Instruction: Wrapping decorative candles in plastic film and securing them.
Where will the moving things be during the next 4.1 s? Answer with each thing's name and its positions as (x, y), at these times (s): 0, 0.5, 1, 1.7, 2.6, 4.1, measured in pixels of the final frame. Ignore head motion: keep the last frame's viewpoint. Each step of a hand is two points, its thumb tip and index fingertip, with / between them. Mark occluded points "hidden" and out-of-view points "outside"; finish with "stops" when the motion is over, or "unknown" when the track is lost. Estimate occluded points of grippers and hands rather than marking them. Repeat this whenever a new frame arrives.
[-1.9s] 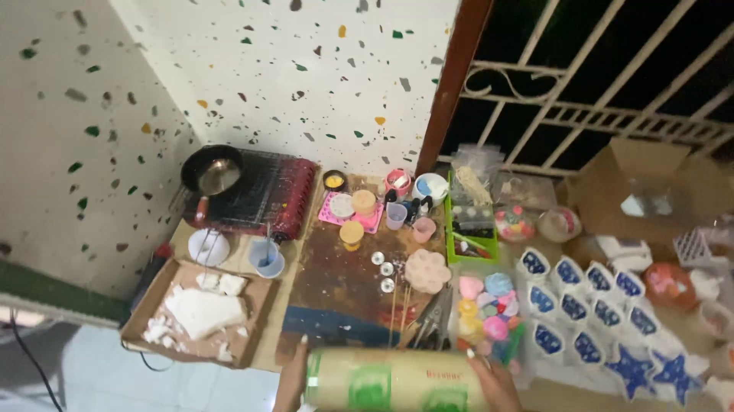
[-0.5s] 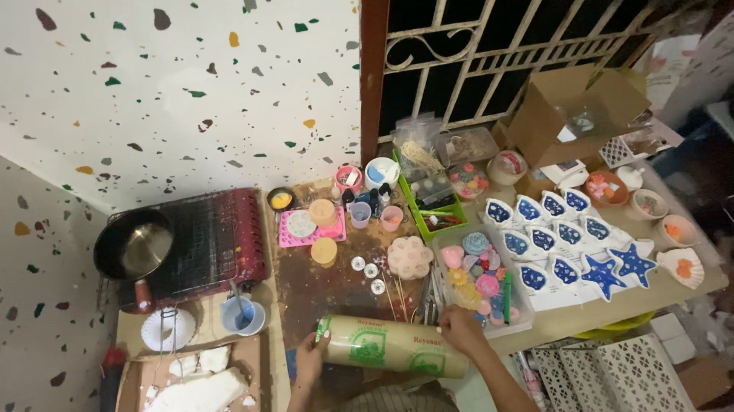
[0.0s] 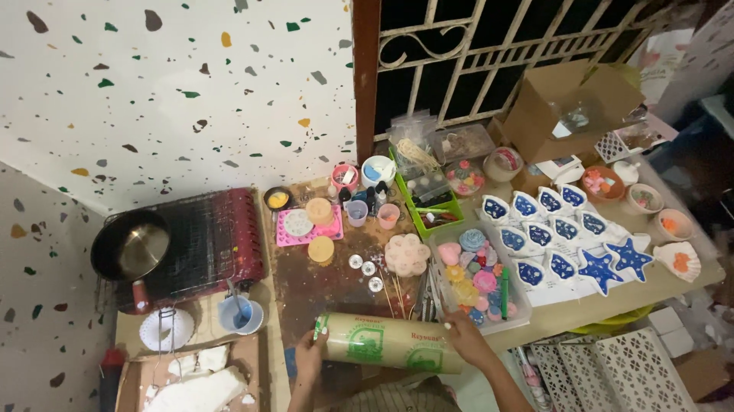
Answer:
roll of plastic cling film: (390, 343) (388, 344) (389, 347) (391, 353) (389, 365) (439, 372)
left hand: (324, 330)/(325, 329) (324, 329)/(326, 331) (326, 335)/(324, 335) (387, 351)/(387, 342) (381, 379)/(377, 362) (417, 344)/(419, 347)
right hand: (447, 329)/(444, 324) (442, 325)/(441, 320) (438, 335)/(435, 330) (442, 327)/(440, 321) (443, 348)/(441, 340) (468, 330)/(481, 334)

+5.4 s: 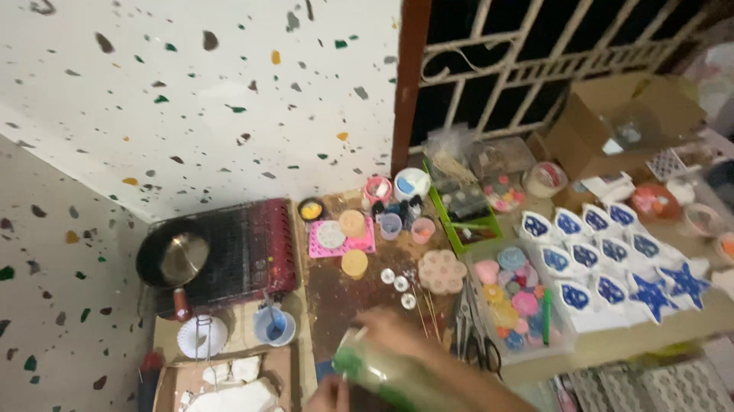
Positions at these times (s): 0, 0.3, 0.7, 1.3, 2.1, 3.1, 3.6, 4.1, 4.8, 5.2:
roll of plastic cling film: (390, 375) (416, 354) (407, 362) (402, 365) (402, 366) (399, 354) (416, 348) (412, 334) (404, 342) (416, 345)
blue and white conch shell candle: (611, 292) (611, 292) (611, 292) (611, 292) (611, 292) (611, 292) (611, 292) (611, 292) (590, 282) (599, 280)
left hand: (344, 372)/(342, 372) (361, 315)/(361, 318) (346, 334)/(347, 336) (333, 334)/(337, 338) (333, 327)/(334, 331) (312, 312)/(311, 314) (361, 266)/(359, 268) (368, 260)/(366, 264) (363, 272)/(362, 275) (375, 264)/(373, 268)
right hand: (372, 336)/(367, 323) (472, 350)/(461, 334) (439, 354)/(432, 341) (427, 364)/(431, 357) (449, 384)/(448, 377) outside/(449, 399) (495, 339)/(493, 322) (500, 330)/(501, 320) (578, 299)/(601, 272) (583, 288)/(604, 277)

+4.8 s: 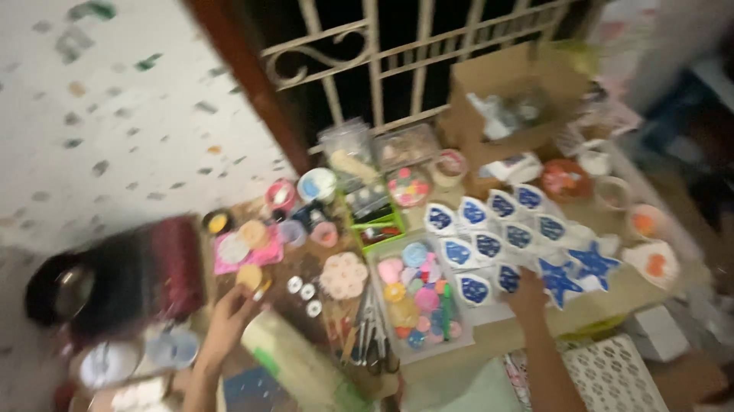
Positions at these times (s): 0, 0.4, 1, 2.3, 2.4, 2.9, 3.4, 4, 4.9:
roll of plastic cling film: (300, 366) (261, 391) outside outside outside outside outside (254, 397) (258, 391)
blue and white conch shell candle: (509, 279) (512, 279) (283, 390) (286, 305) (285, 319) (291, 324) (296, 328) (282, 349) (295, 338)
left hand: (256, 297)/(256, 301) (257, 292)/(256, 296) (257, 295)/(255, 300) (258, 297)/(253, 300) (260, 296)/(256, 299) (272, 290)/(268, 294) (280, 282)/(279, 285) (320, 276)/(317, 279) (310, 301)/(319, 300)
right hand: (503, 296)/(524, 267) (499, 288)/(522, 273) (288, 397)/(317, 333) (311, 294)/(295, 286) (305, 308)/(299, 288) (307, 321)/(304, 294) (316, 322)/(311, 300) (301, 350)/(317, 298) (317, 335)/(317, 316)

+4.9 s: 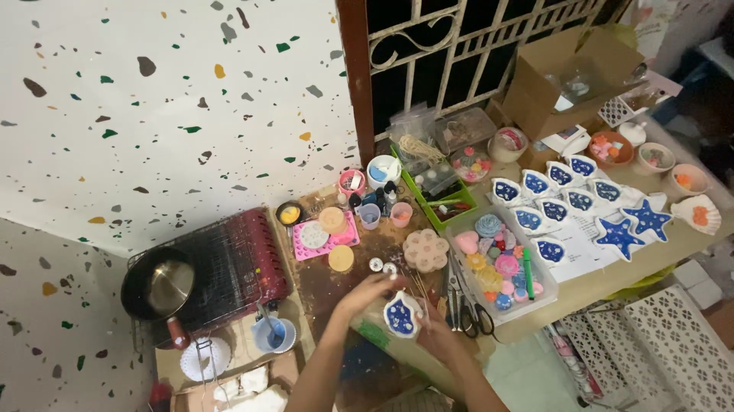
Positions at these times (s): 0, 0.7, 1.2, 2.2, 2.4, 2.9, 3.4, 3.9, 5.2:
blue and white conch shell candle: (401, 316) (400, 316) (399, 326) (401, 315) (403, 312) (450, 291) (436, 299) (450, 294) (409, 298)
left hand: (397, 285)/(399, 286) (393, 281)/(403, 289) (396, 291)/(409, 284) (408, 276)/(416, 249) (402, 279)/(414, 244) (402, 273)/(414, 244) (400, 275)/(411, 244) (404, 273)/(416, 258) (408, 257)/(408, 257)
right hand: (416, 314)/(408, 299) (416, 313)/(406, 295) (414, 326)/(408, 290) (416, 313)/(406, 293) (418, 310)/(407, 294) (465, 282)/(444, 275) (453, 296)/(433, 288) (468, 292)/(446, 281) (423, 294)/(406, 285)

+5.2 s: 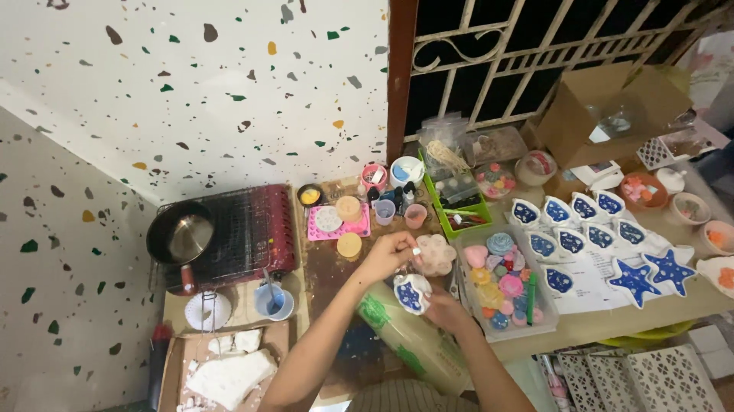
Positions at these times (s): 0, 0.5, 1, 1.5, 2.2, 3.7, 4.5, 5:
blue and white conch shell candle: (411, 294) (413, 305) (419, 307) (419, 301) (413, 303) (417, 292) (421, 288) (424, 287)
large black-handled scissors: (471, 319) (471, 319) (471, 319) (471, 319) (475, 318) (447, 310) (441, 399) outside
left hand: (416, 252)/(416, 253) (430, 259)/(429, 261) (431, 288)/(435, 290) (421, 278)/(427, 282) (412, 277)/(419, 287) (416, 266)/(422, 278) (418, 262)/(429, 275) (418, 260)/(430, 275)
right hand: (425, 293)/(410, 282) (428, 309)/(423, 270) (433, 313)/(440, 275) (436, 305)/(429, 288) (464, 340)/(476, 334) (437, 323)/(454, 323) (461, 404)/(425, 411) outside

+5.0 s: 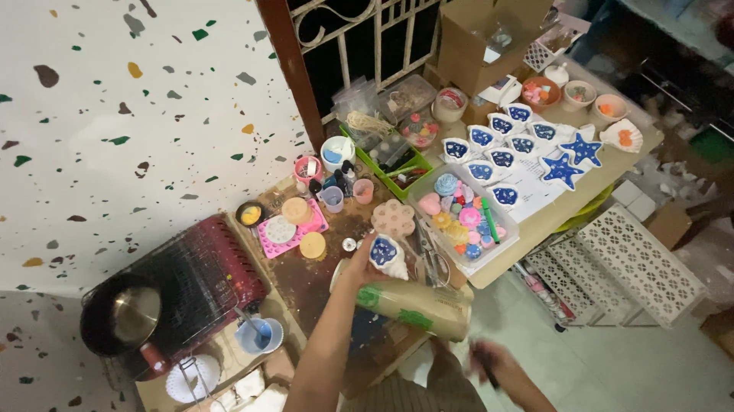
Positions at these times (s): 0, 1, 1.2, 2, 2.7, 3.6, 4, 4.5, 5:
large black-handled scissors: (486, 364) (442, 267) stops
right hand: (470, 354)/(465, 353) (411, 293)/(420, 287) (414, 289)/(418, 284) (421, 292)/(412, 293) (446, 269)/(441, 263) (498, 257)/(493, 249) (506, 254)/(502, 249) (500, 249)/(497, 241) (501, 249)/(495, 243)

